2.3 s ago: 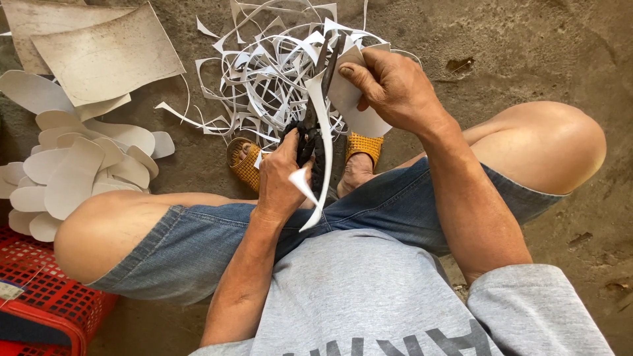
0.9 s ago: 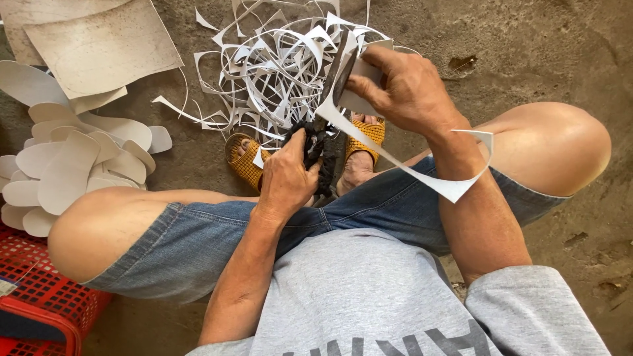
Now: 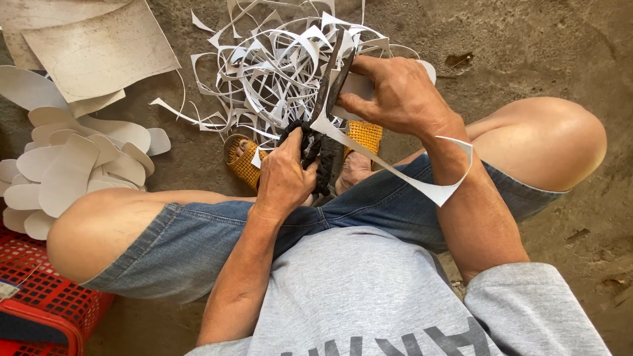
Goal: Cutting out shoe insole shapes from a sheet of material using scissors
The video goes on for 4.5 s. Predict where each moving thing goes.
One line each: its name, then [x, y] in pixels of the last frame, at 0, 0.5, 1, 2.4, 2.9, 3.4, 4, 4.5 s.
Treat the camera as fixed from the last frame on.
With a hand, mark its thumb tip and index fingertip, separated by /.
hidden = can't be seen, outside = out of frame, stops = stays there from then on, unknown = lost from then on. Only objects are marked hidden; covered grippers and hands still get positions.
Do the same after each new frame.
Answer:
large black scissors: [320, 107] [318, 108] [305, 100] [298, 91] [306, 94] stops
beige insole piece: [364, 87] [397, 64] [356, 6] [399, 13] [389, 14] [378, 14] [374, 17] [372, 14]
left hand: [317, 160]/[306, 139] [317, 155]/[309, 142] [319, 148]/[315, 131] [305, 145]/[292, 115] [309, 151]/[300, 123] [308, 152]/[289, 117] [306, 147]/[300, 129] [310, 148]/[300, 131]
right hand: [339, 97]/[349, 79] [340, 84]/[346, 56] [345, 49]/[327, 79] [319, 80]/[321, 69] [328, 63]/[326, 57] [323, 68]/[321, 59] [329, 70]/[323, 63] [330, 66]/[324, 59]

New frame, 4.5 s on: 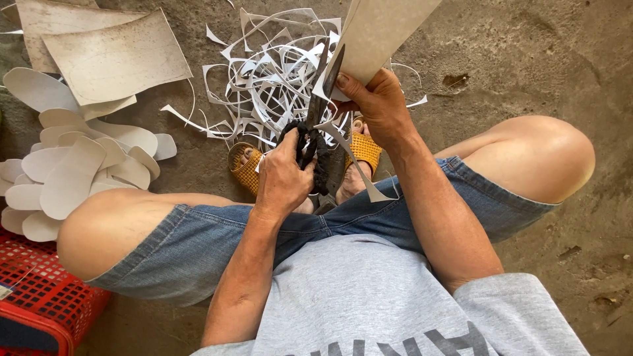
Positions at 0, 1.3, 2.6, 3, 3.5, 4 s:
beige insole piece: [379, 35] [357, 41] [357, 40] [345, 45] [344, 47] [339, 47]
left hand: [315, 156]/[306, 139] [305, 156]/[298, 137] [307, 158]/[302, 145] [311, 155]/[301, 143] [309, 157]/[301, 136] [303, 161]/[290, 128]
right hand: [339, 80]/[332, 73] [351, 65]/[356, 65] [357, 62]/[342, 69] [346, 71]/[332, 72] [347, 70]/[330, 69] [339, 77]/[326, 77]

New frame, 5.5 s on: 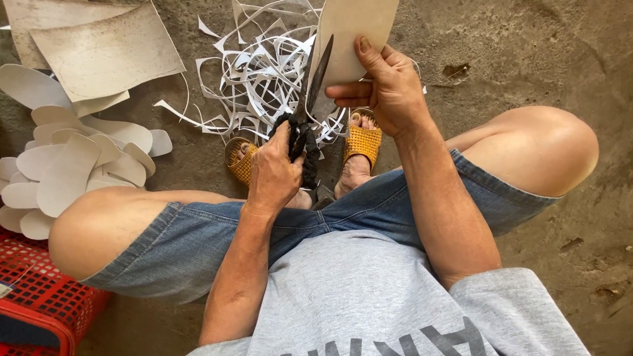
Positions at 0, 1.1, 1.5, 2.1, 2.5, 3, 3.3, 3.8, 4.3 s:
beige insole piece: [352, 34] [347, 32] [344, 37] [347, 36] [343, 38] [346, 38] [340, 41] [333, 45] [331, 46]
right hand: [361, 44]/[347, 43] [353, 49]/[339, 49] [347, 54]/[328, 56] [350, 55]/[333, 51] [343, 60]/[328, 56] [344, 65]/[332, 57] [338, 68]/[323, 64] [332, 72]/[319, 71] [331, 71]/[319, 70]

